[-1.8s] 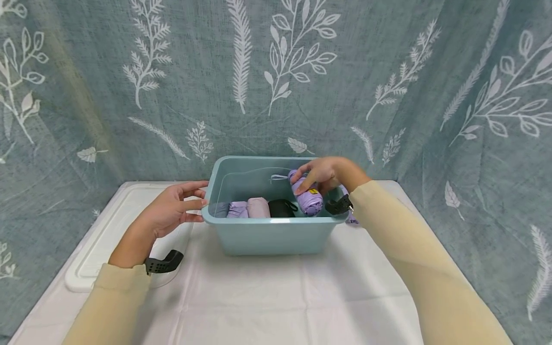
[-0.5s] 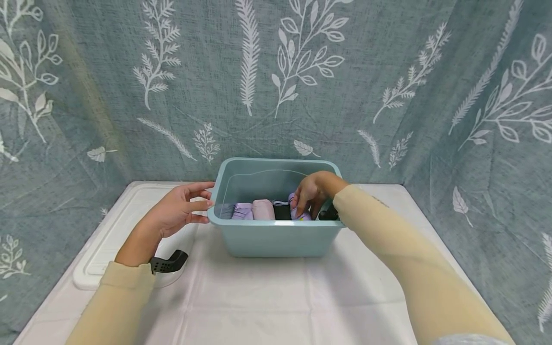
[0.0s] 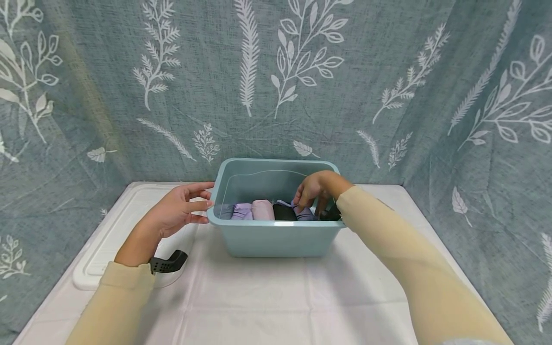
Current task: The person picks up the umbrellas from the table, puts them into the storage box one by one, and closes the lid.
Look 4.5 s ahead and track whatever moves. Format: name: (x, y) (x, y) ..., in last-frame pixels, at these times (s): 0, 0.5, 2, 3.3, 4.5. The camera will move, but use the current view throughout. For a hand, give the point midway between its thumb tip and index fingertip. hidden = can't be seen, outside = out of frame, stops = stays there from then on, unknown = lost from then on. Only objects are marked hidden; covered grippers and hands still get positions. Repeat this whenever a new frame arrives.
right hand: (285, 207) (285, 200) (343, 170) (356, 189) (341, 197)

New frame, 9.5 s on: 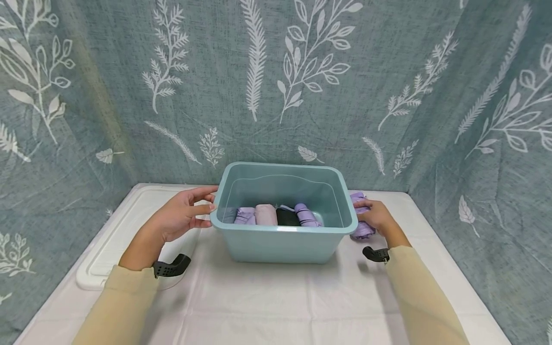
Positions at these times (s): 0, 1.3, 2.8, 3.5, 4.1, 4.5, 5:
thick purple folded umbrella: (362, 216) (369, 213) (349, 176) (324, 177) (316, 184) (310, 194) (310, 204)
right hand: (340, 210) (347, 205) (333, 167) (305, 169) (294, 177) (287, 187) (287, 199)

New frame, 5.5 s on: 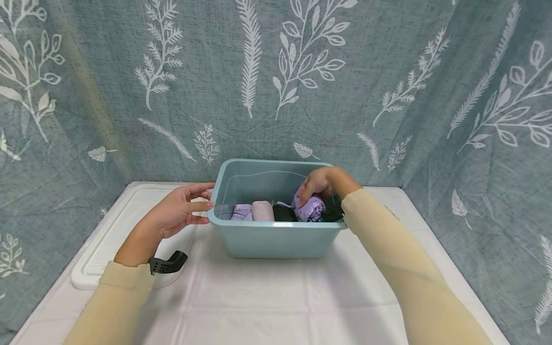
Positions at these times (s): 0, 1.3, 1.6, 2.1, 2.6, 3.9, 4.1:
right hand: (287, 202) (298, 198) (300, 195) (304, 189) (314, 190) (324, 226) (324, 227)

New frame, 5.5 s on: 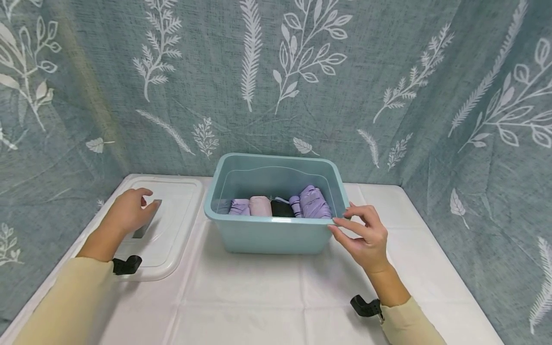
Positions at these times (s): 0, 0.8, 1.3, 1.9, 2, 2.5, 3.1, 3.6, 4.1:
left hand: (148, 197) (148, 209) (149, 212) stops

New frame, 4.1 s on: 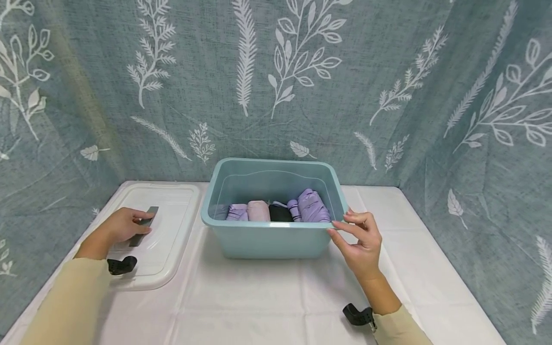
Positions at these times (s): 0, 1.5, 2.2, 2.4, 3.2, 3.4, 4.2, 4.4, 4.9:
white box lid with gray handle: (141, 228) (146, 211) (147, 194) (150, 189) (192, 174) (207, 170) (251, 162) (260, 162) (269, 169)
left hand: (145, 221) (150, 203) (147, 186) (150, 181) (192, 168) (206, 164) (245, 159) (254, 161) (262, 168)

